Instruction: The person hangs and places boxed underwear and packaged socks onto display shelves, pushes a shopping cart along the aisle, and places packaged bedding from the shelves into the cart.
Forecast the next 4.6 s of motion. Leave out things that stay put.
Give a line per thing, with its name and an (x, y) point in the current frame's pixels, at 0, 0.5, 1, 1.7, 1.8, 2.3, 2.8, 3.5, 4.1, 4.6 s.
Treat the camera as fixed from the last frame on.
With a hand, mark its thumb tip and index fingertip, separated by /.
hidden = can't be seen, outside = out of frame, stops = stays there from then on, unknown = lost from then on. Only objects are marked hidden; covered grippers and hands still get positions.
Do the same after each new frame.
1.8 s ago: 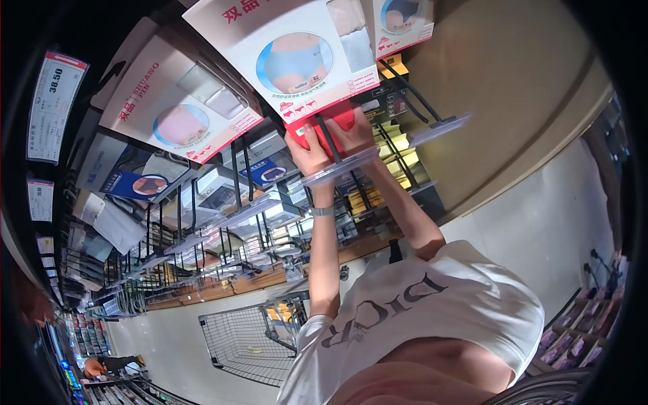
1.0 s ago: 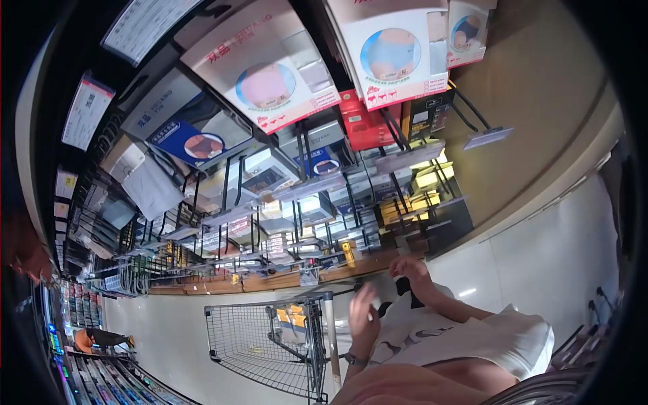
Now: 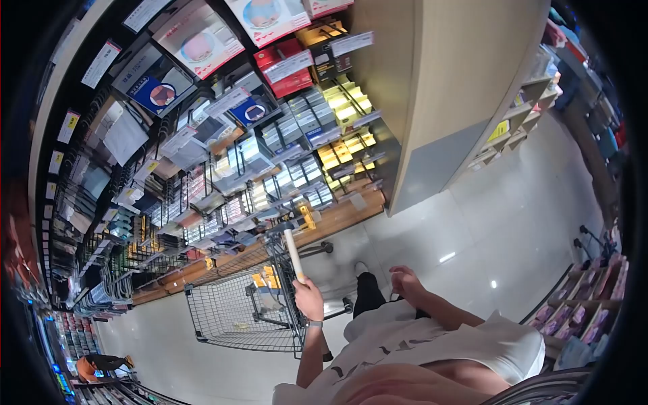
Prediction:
wire shopping cart: (248, 302) (281, 312) (295, 306) (294, 299) (294, 287) stops
bunch of sock packs, yellow-gray and blue-beige: (265, 289) (265, 289) (265, 289) (265, 289) (265, 289) (314, 283) (306, 296) (248, 316) (254, 341) (268, 361)
left hand: (306, 278)/(302, 285) (341, 275)/(334, 280) (377, 286)/(375, 286) (279, 322)/(282, 320) (280, 311)/(281, 310) (301, 286)/(296, 281) (296, 293)/(296, 294) (209, 337)/(212, 333) (213, 380)/(212, 368) (241, 404)/(238, 389)
right hand: (394, 277)/(392, 270) (434, 314)/(433, 305) (393, 306)/(389, 303) (343, 301)/(345, 293) (320, 303)/(318, 295) (313, 289)/(329, 277) (299, 295)/(306, 289) (240, 326)/(242, 324) (248, 374)/(246, 365) (258, 395)/(255, 385)

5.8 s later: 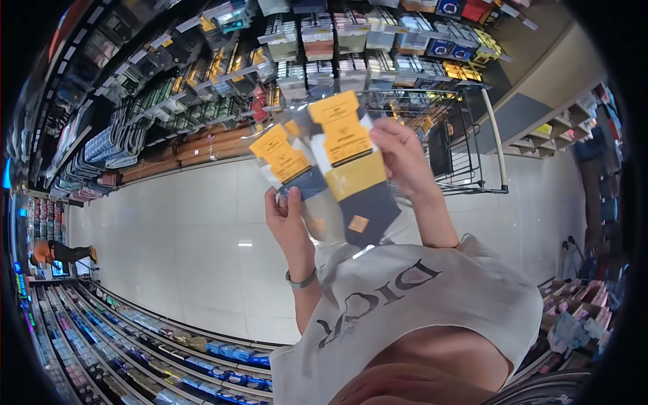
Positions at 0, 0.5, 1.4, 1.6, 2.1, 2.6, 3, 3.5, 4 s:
bunch of sock packs, yellow-gray and blue-beige: (329, 172) (246, 189) (157, 158) (150, 146) (140, 115) (161, 89) (179, 75) (192, 74) (185, 76)
left hand: (292, 189)/(288, 185) (229, 194)/(228, 189) (155, 167)/(158, 165) (151, 157)/(154, 154) (138, 127)/(142, 123) (155, 101)/(160, 95) (173, 84)/(177, 78) (184, 72)/(187, 73) (173, 68)/(187, 68)
right hand: (375, 136)/(366, 136) (250, 169)/(251, 164) (144, 129)/(147, 127) (135, 123)/(137, 118) (128, 93)/(130, 90) (152, 65)/(154, 61) (175, 50)/(175, 48) (189, 33)/(192, 32) (185, 54)/(193, 60)

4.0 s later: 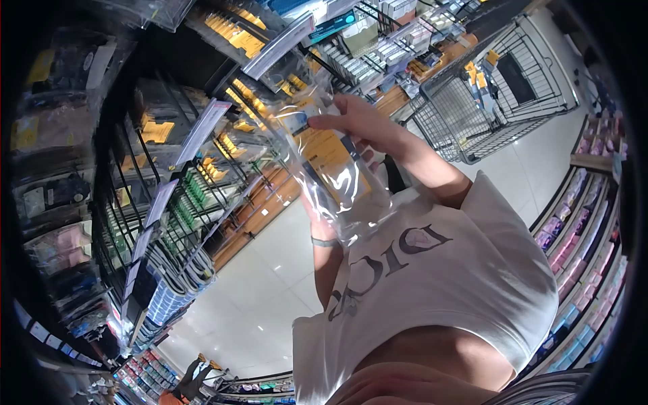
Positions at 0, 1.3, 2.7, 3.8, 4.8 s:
bunch of sock packs, yellow-gray and blue-beige: (329, 164) (238, 308) (283, 306) (275, 266) (244, 131)
left hand: (292, 168)/(330, 148) (210, 311)/(239, 297) (276, 316)/(279, 301) (270, 276)/(274, 265) (226, 137)/(215, 127)
right hand: (314, 124)/(319, 124) (222, 303)/(223, 297) (269, 311)/(266, 287) (263, 270)/(261, 253) (246, 132)/(237, 103)

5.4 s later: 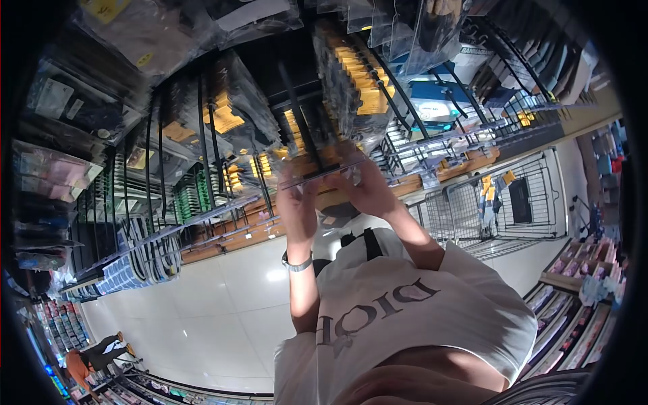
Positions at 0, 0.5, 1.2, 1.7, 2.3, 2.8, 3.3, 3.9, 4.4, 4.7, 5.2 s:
bunch of sock packs, yellow-gray and blue-beige: (324, 177) (322, 179) (320, 170) (314, 158) (276, 69) (287, 84) (287, 84) hidden hidden hidden hidden
left hand: (317, 178)/(302, 159) (312, 178)/(292, 161) (306, 169)/(286, 149) (299, 156)/(285, 144) (267, 64)/(267, 68) (290, 122)/(273, 114) (331, 287)/(338, 280) (429, 317)/(434, 314) (473, 298)/(475, 293) (516, 268)/(516, 266) (530, 238)/(529, 238)
right hand: (330, 180)/(331, 151) (328, 178)/(328, 148) (328, 172)/(330, 134) (313, 159)/(324, 128) (278, 64)/(292, 56) (291, 121)/(310, 98) (370, 291)/(373, 284) (457, 339)/(461, 336) (507, 300)/(506, 298) (522, 283)/(521, 278) (548, 249)/(548, 247)

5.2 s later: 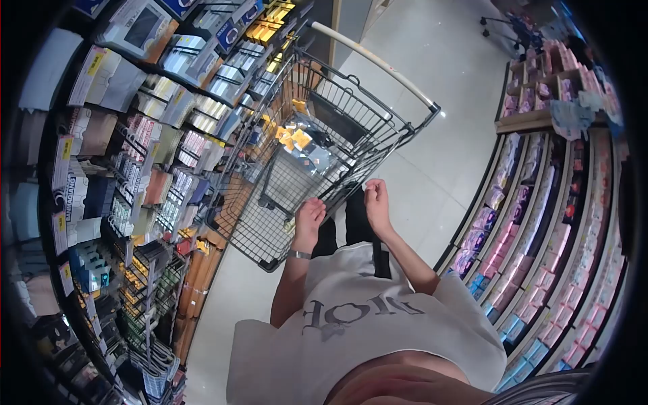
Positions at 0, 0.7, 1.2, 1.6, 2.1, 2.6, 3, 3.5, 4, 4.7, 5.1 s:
bunch of sock packs, green-black and gray-blue: (301, 148) (301, 148) (301, 148) (296, 158) (298, 157) (293, 154) (304, 153) (332, 172) (271, 301) (240, 377) (218, 394)
left hand: (313, 202)/(315, 200) (296, 152)/(290, 155) (293, 140)/(288, 143) (266, 137)/(271, 136) (277, 134)/(276, 133) (277, 145)/(276, 139) (282, 154)/(282, 147) (273, 190)/(280, 174) (232, 358)/(250, 346) outside/(234, 399) (213, 403)/(209, 399)
right hand: (370, 186)/(367, 184) (313, 131)/(310, 124) (291, 144)/(295, 131) (282, 132)/(284, 131) (286, 134)/(291, 134) (296, 119)/(289, 128) (320, 110)/(310, 120) (352, 154)/(333, 131) (259, 328)/(236, 311) (222, 398)/(214, 389) (188, 401)/(182, 396)

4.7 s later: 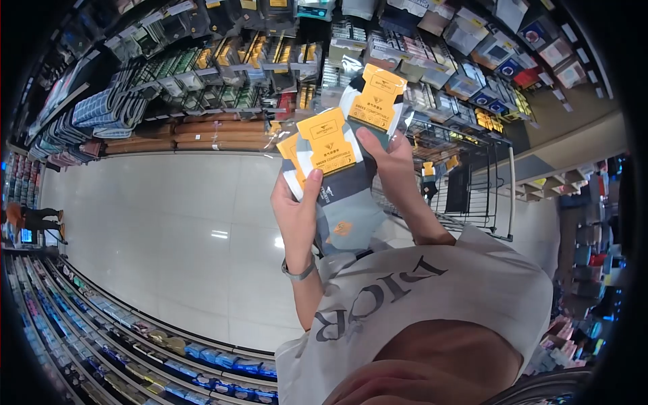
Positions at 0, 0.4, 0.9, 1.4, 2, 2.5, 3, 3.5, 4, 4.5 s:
bunch of sock packs, green-black and gray-blue: (342, 167) (204, 142) (189, 102) (149, 79) (180, 56) (228, 49) (241, 43) (219, 44) (164, 36) (88, 46)
left hand: (313, 171)/(312, 161) (194, 145)/(194, 140) (167, 108)/(179, 103) (143, 78)/(147, 75) (165, 88)/(174, 86) (211, 62)/(214, 68) (207, 63)/(225, 65) (210, 56)/(225, 57) (150, 54)/(167, 42) (75, 71)/(82, 58)
right hand: (362, 133)/(359, 122) (288, 77)/(280, 72) (186, 103)/(200, 73) (153, 70)/(164, 60) (179, 41)/(188, 34) (232, 54)/(235, 54) (250, 36)/(250, 39) (228, 37)/(232, 33) (172, 28)/(170, 27) (91, 33)/(89, 31)

